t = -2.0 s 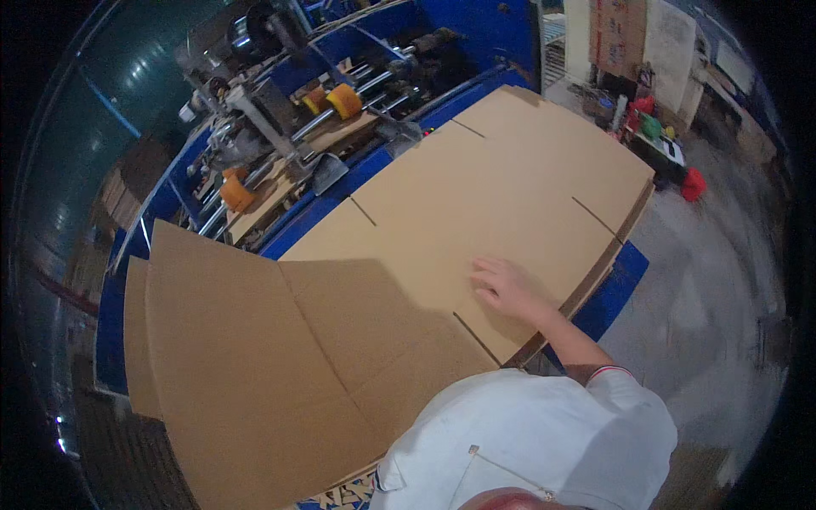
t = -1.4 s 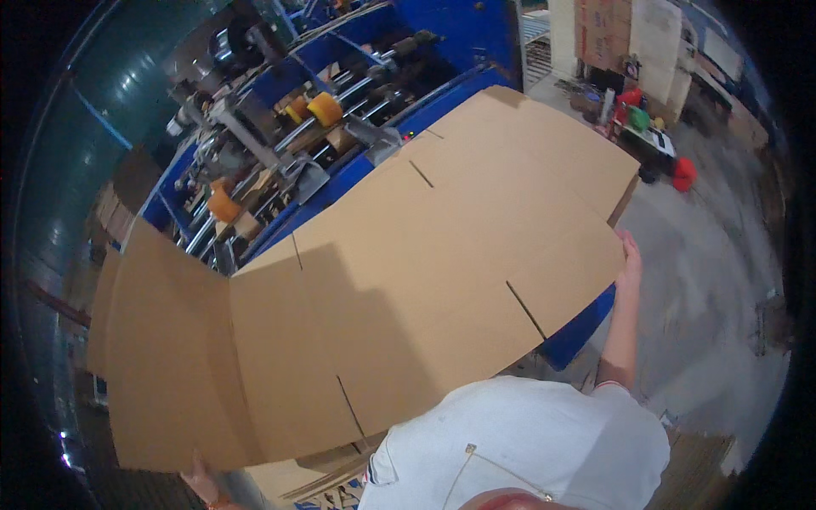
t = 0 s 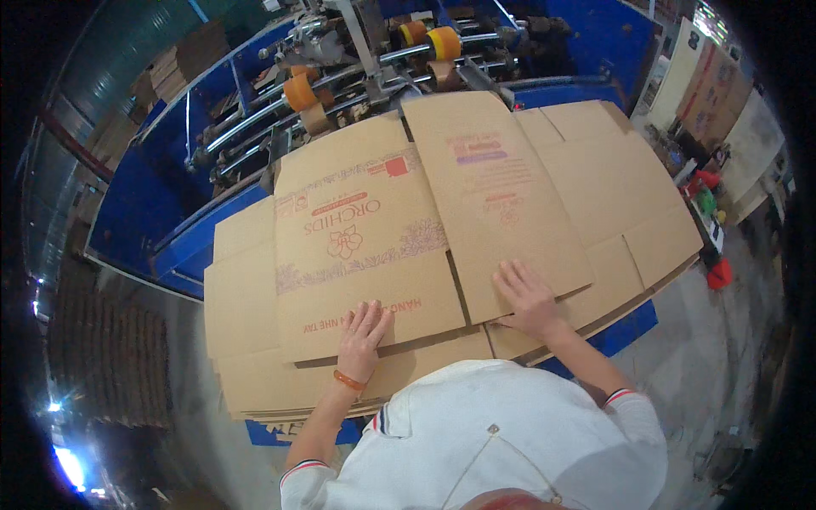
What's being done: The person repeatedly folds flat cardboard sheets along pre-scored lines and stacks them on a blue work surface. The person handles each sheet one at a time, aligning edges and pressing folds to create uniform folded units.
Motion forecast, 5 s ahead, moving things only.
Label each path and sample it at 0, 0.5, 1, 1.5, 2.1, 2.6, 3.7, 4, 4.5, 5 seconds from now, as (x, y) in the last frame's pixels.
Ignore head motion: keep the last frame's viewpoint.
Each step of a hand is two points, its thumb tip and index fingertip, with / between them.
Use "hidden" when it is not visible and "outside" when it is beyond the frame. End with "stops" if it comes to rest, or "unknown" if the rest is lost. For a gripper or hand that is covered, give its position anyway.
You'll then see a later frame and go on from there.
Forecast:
printed cardboard box sheet: (421, 229) (399, 213) (445, 188) (450, 183) (449, 157) (464, 134) (380, 80) stops
printed cardboard box sheet: (599, 204) (599, 204) (599, 204) (599, 204) (599, 204) (599, 204) (599, 204) (445, 237) (509, 219) (440, 237)
left hand: (374, 336)/(389, 310) (353, 323)/(346, 299) (282, 245)/(285, 262) (278, 251)/(276, 269) (387, 352)/(367, 308) (353, 260)/(340, 225) (209, 319)/(210, 339) (215, 319)/(211, 336) (138, 373)/(155, 355) (197, 366)/(179, 347)
right hand: (499, 308)/(504, 268) (533, 250)/(533, 231) (549, 159)/(538, 175) (525, 168)/(529, 169) (510, 311)/(514, 260) (470, 217)/(475, 178) (510, 211)/(513, 200) (513, 213)/(515, 201) (540, 252)/(544, 236) (652, 283)/(661, 285)

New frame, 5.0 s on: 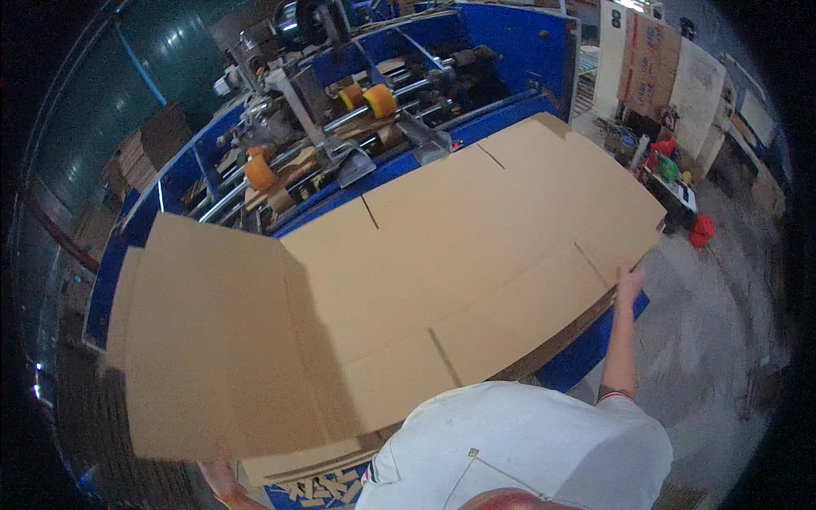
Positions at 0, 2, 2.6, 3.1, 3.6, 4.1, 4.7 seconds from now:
printed cardboard box sheet: (402, 287) (346, 243) (329, 164) (329, 164) (329, 164) (329, 164) hidden
printed cardboard box sheet: (300, 464) (300, 464) (300, 464) (424, 277) (415, 278) (415, 282) (396, 299)
left hand: (211, 444)/(191, 429) (337, 335)/(349, 306) (220, 401)/(217, 411) (212, 407)/(209, 423) (187, 406)/(179, 416) (240, 456)/(232, 442) (212, 427)/(203, 423)
right hand: (624, 262)/(634, 260) (437, 287)/(422, 263) (452, 257)/(452, 250) (450, 256)/(450, 250) (450, 260)/(448, 251) (609, 265)/(624, 258) (648, 266)/(645, 259)

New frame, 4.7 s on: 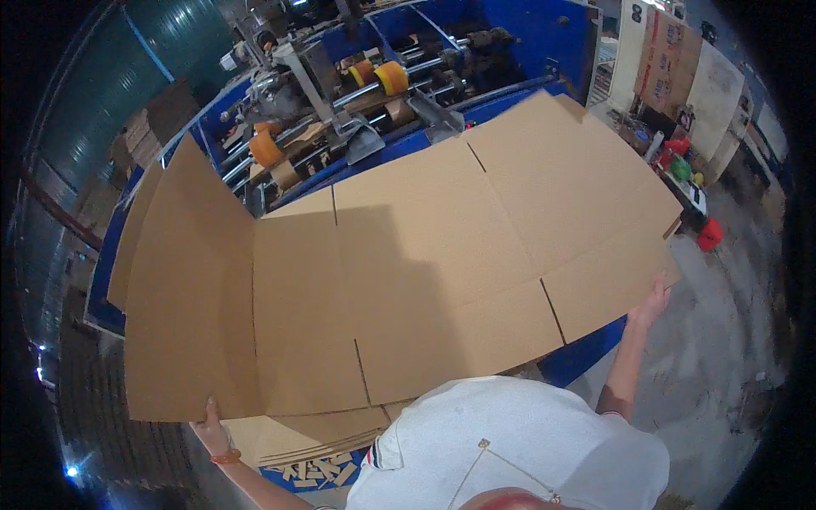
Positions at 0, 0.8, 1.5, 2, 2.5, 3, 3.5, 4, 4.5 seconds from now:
printed cardboard box sheet: (408, 280) (391, 254) (364, 233) (337, 190) (313, 149) (313, 149) (313, 149) (313, 149) hidden
printed cardboard box sheet: (300, 433) (300, 433) (300, 433) (300, 433) (300, 433) (300, 433) (300, 433) (396, 273) (421, 263)
small cardboard scrap strip: hidden hidden hidden hidden (216, 301) (196, 303) hidden hidden hidden
left hand: (208, 400)/(200, 395) (366, 377)/(378, 349) (346, 319)/(357, 290) (321, 260)/(310, 239) (222, 314)/(215, 322) (203, 311)/(203, 324) (236, 368)/(224, 371) (202, 352)/(191, 366) (148, 402)/(163, 364)
right hand: (660, 272)/(658, 265) (493, 313)/(481, 298) (459, 262)/(438, 250) (432, 194)/(425, 173) (444, 203)/(445, 191) (440, 198)/(440, 194) (438, 203)/(439, 199) (430, 205)/(432, 200) (468, 268)/(467, 251)

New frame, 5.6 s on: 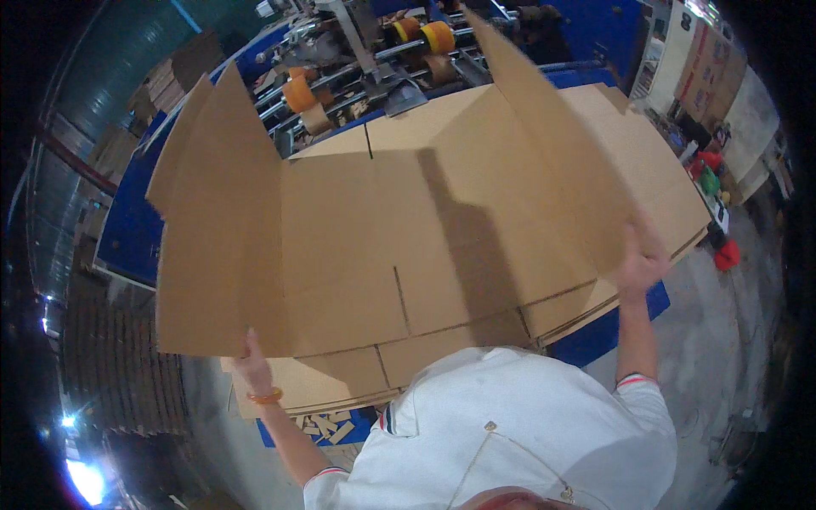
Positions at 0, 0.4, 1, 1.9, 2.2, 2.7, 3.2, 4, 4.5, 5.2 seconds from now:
printed cardboard box sheet: (402, 242) (425, 215) (408, 224) (425, 215) (427, 208) (418, 199) (404, 148) (367, 91) stops
printed cardboard box sheet: (637, 178) (637, 178) (637, 178) (637, 178) (637, 178) (637, 178) (637, 178) (637, 178) (637, 178) (449, 221)
left hand: (251, 332)/(243, 325) (380, 329)/(393, 302) (320, 276)/(302, 267) (285, 239)/(287, 263) (286, 233)/(284, 254) (396, 333)/(373, 291) (373, 249)/(354, 215) (248, 320)/(235, 329) (231, 322)/(230, 335) (201, 338)/(203, 344)
right hand: (633, 226)/(639, 208) (510, 283)/(500, 263) (570, 165)/(560, 163) (537, 141)/(546, 151) (529, 147)/(537, 144) (524, 284)/(523, 237) (484, 195)/(483, 159) (517, 179)/(519, 166) (507, 179)/(510, 170) (512, 202)/(514, 191)

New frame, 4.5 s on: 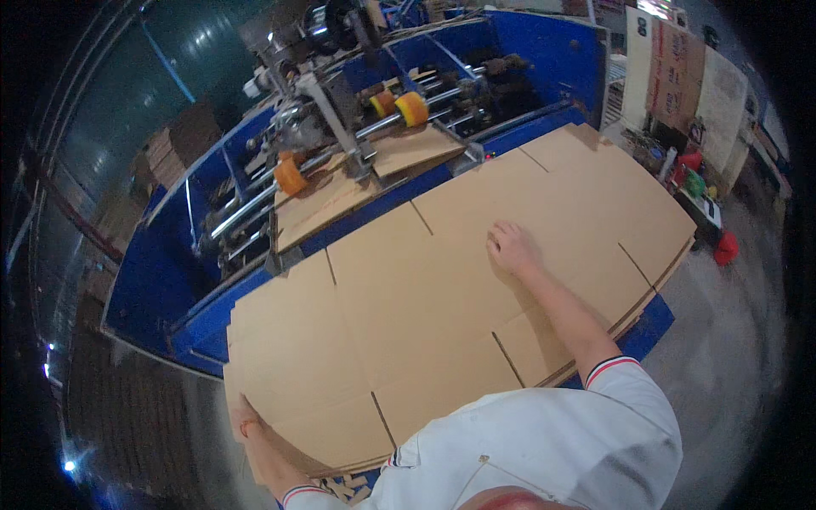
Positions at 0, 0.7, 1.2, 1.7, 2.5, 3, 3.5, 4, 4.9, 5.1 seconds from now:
printed cardboard box sheet: (446, 293) (453, 286) (446, 300) (429, 307) (397, 295) (423, 285) (389, 234) (346, 179) stops
left hand: (243, 392)/(242, 404) (214, 406)/(217, 412) (295, 454)/(282, 433) (212, 407)/(200, 400) (292, 400)/(287, 393) (395, 395)/(411, 366) (360, 306)/(370, 279) (263, 380)/(253, 385) (249, 311)/(246, 326) (249, 310)/(246, 323)
right hand: (494, 243)/(496, 233) (501, 264)/(502, 253) (547, 303)/(550, 286) (674, 299)/(669, 292) (572, 252)/(573, 227) (499, 360)/(491, 327) (449, 271)/(442, 243) (498, 290)/(493, 268) (510, 281)/(504, 270) (513, 281)/(507, 270)

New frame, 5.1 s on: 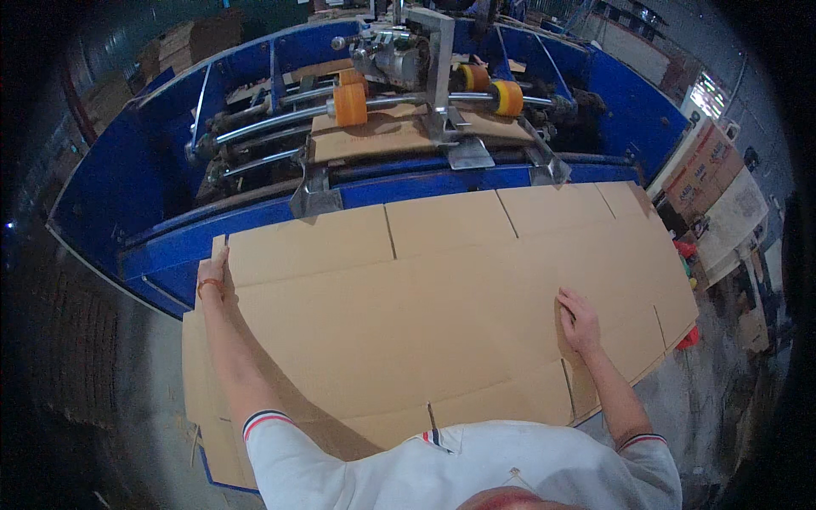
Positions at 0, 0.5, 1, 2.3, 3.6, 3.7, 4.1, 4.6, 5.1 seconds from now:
printed cardboard box sheet: (446, 312) (446, 312) (446, 312) (465, 303) (495, 287) (493, 278) (467, 208) (437, 152) (437, 152)
small cardboard scrap strip: (219, 247) (172, 336) hidden hidden hidden hidden hidden hidden hidden
left hand: (227, 249)/(216, 262) (148, 337)/(162, 344) (211, 359)/(199, 364) (223, 438)/(200, 417) (405, 395)/(433, 367) (402, 388)/(430, 359) (385, 281)/(405, 252) (205, 357)/(178, 376) (211, 367)/(199, 380)
right hand: (566, 310)/(563, 297) (577, 307)/(572, 295) (563, 304)/(561, 295) (668, 344)/(660, 340) (530, 378)/(536, 345) (528, 372)/(535, 338) (505, 268)/(510, 236) (534, 307)/(533, 287) (534, 300)/(531, 282)

